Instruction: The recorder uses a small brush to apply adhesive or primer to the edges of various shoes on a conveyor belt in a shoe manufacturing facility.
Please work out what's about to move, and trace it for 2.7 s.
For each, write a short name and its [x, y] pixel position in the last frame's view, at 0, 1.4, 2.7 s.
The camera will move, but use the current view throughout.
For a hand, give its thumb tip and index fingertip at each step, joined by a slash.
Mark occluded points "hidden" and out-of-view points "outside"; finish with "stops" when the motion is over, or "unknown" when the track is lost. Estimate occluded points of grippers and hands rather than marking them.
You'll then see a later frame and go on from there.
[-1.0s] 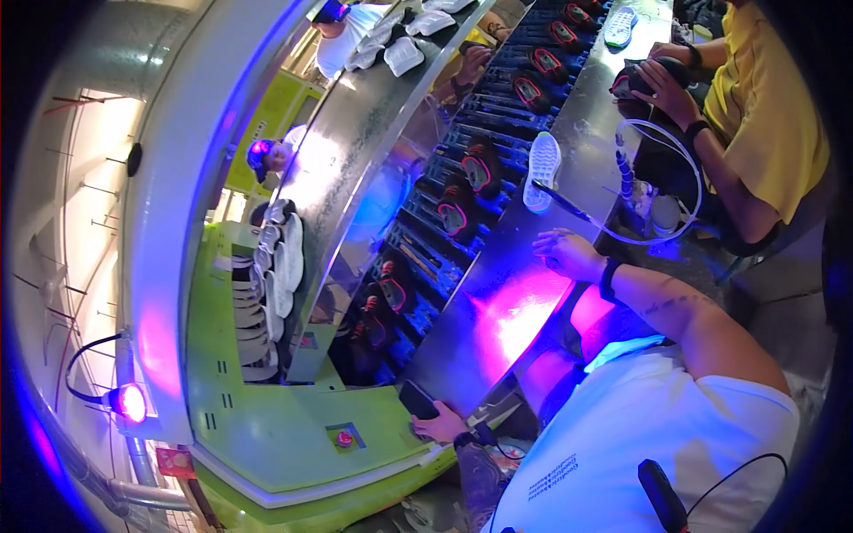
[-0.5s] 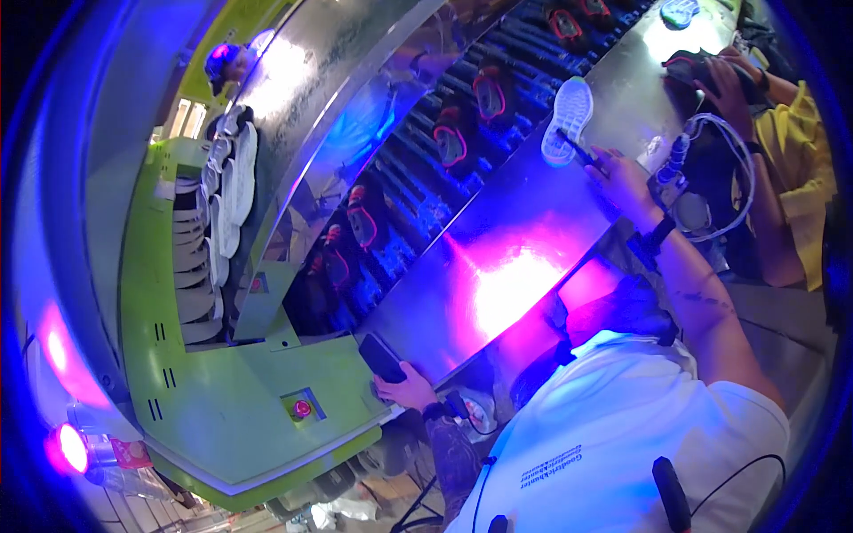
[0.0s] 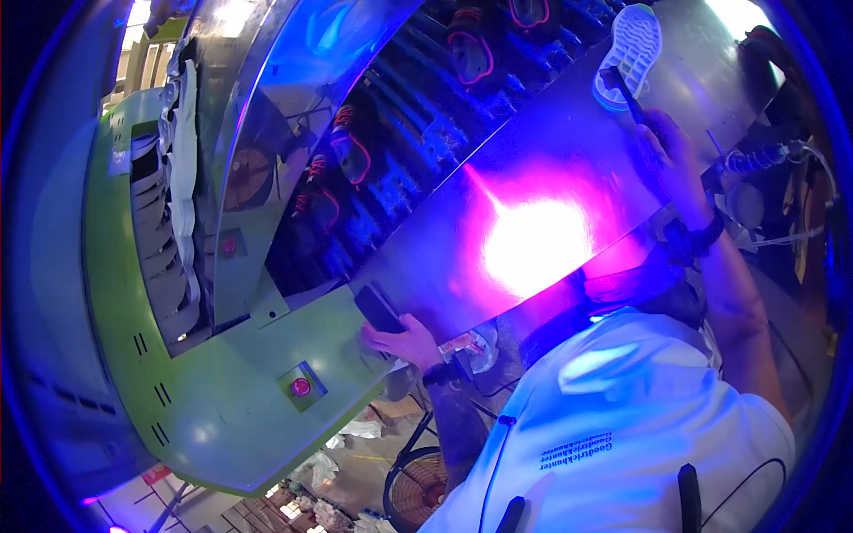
small black glue brush with hose: [636, 113] [608, 237] [506, 331]
black shoe with red trim: [350, 151] [462, 272] [445, 344]
left hand: [397, 310]/[363, 322] [500, 286]/[457, 218] [492, 341]/[429, 339]
right hand: [636, 127]/[636, 116] [621, 247]/[602, 229] [507, 342]/[491, 312]

